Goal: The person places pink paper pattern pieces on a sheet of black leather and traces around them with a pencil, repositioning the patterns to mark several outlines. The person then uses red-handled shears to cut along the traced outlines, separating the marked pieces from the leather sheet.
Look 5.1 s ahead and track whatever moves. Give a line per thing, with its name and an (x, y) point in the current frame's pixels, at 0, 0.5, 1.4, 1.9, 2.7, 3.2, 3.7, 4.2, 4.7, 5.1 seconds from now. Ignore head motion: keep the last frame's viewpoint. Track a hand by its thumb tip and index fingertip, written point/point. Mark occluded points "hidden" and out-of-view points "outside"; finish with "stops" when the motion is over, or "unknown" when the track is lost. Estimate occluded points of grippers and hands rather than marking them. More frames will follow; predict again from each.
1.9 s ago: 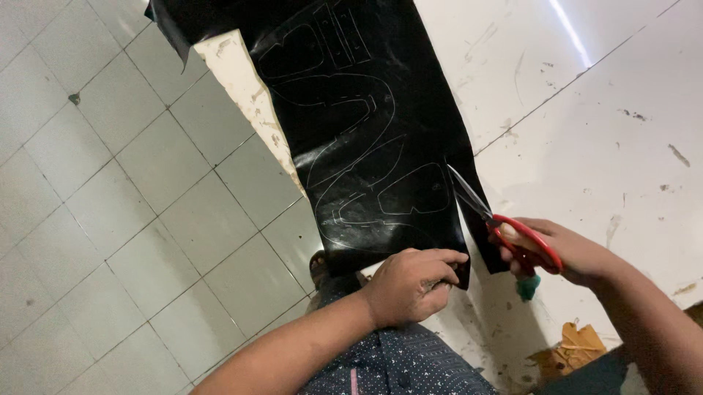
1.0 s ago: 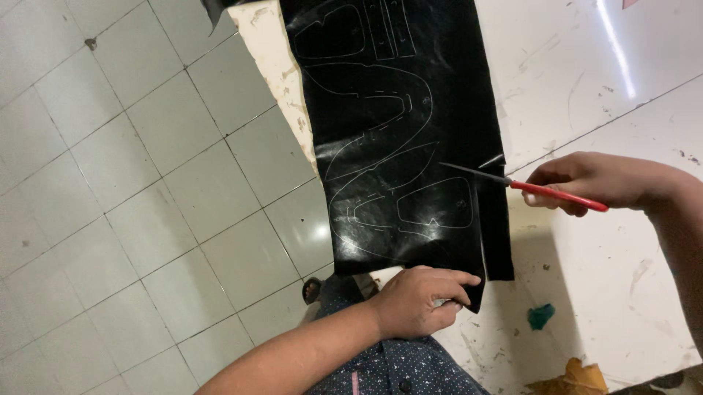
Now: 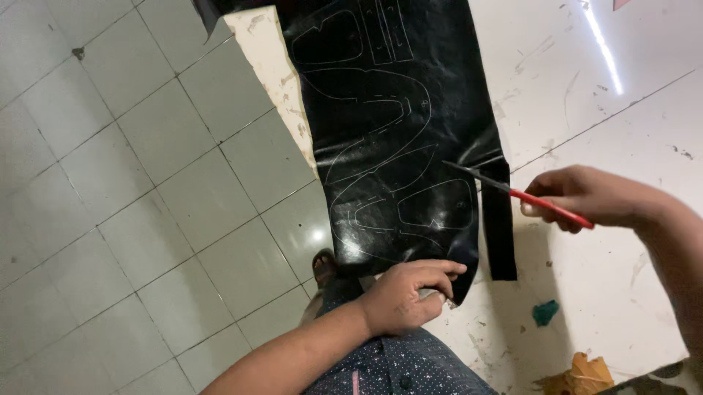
red-handled shears: (516, 194) (470, 220) (454, 203) (452, 178) (447, 157) (439, 126) (432, 101) (426, 82) (417, 68) (412, 62)
black leather piece with traced outlines: (384, 151) (375, 149) (361, 146) (360, 147) (354, 147) (349, 148) (348, 144) (345, 142) (334, 143) (333, 149)
large black leather sheet: (448, 49) (449, 37) (439, 12) (439, 11) (432, 10) outside outside outside outside outside
left hand: (436, 300)/(444, 299) (390, 289)/(401, 293) (378, 294)/(390, 297) (376, 300)/(388, 301) (367, 300)/(380, 304) (357, 301)/(369, 305) (349, 303)/(363, 306) (338, 300)/(350, 306) (325, 302)/(337, 309) (323, 312)/(333, 320)
right hand: (518, 207)/(532, 209) (478, 220)/(463, 239) (451, 206)/(447, 223) (449, 182)/(445, 197) (440, 161)/(441, 180) (436, 127)/(436, 149) (430, 101)/(430, 129) (420, 83)/(424, 111) (412, 67)/(415, 98) (403, 62)/(410, 93)

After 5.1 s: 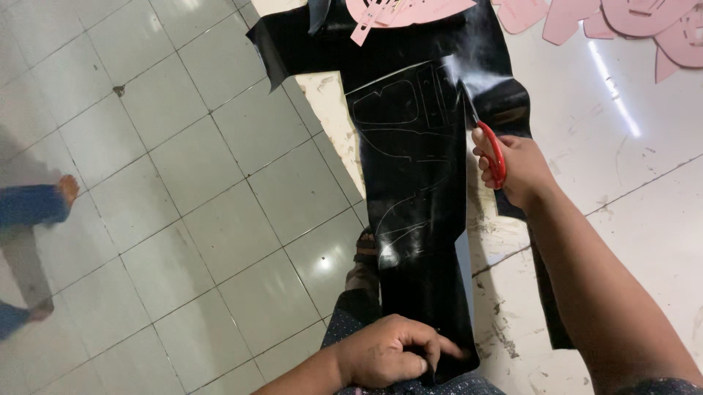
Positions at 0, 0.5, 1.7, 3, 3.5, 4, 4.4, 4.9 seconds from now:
red-handled shears: (481, 127) (476, 116) (481, 122) (493, 99) (491, 97) (524, 153) (527, 158) hidden
black leather piece with traced outlines: (417, 206) (415, 212) (408, 232) (406, 233) (406, 235) (404, 226) (189, 289) (63, 181)
large black leather sheet: (461, 39) (457, 44) (451, 54) (443, 54) (421, 61) stops
left hand: (417, 366)/(427, 374) (413, 374)/(424, 380) (412, 393)/outside (412, 394)/outside (415, 393)/outside (382, 362)/(394, 361) (32, 376)/(17, 366) outside/(5, 156)
right hand: (475, 128)/(476, 153) (473, 115)/(474, 139) (481, 122)/(484, 147) (493, 113)/(525, 116) (489, 112)/(519, 113) (527, 180)/(547, 159) (527, 178)/(544, 156) (300, 70)/(303, 60)

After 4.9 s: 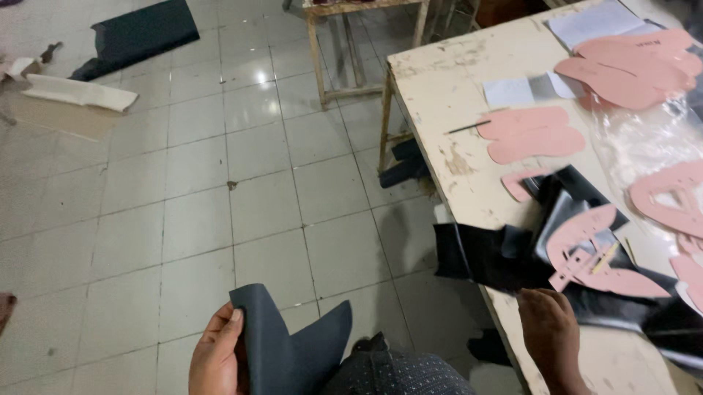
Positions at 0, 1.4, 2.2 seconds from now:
black leather piece with traced outlines: (283, 342) outside hidden
left hand: (236, 313)/(244, 304) outside outside
right hand: (522, 301)/(525, 292) (454, 88)/(464, 86) (416, 79)/(425, 84)

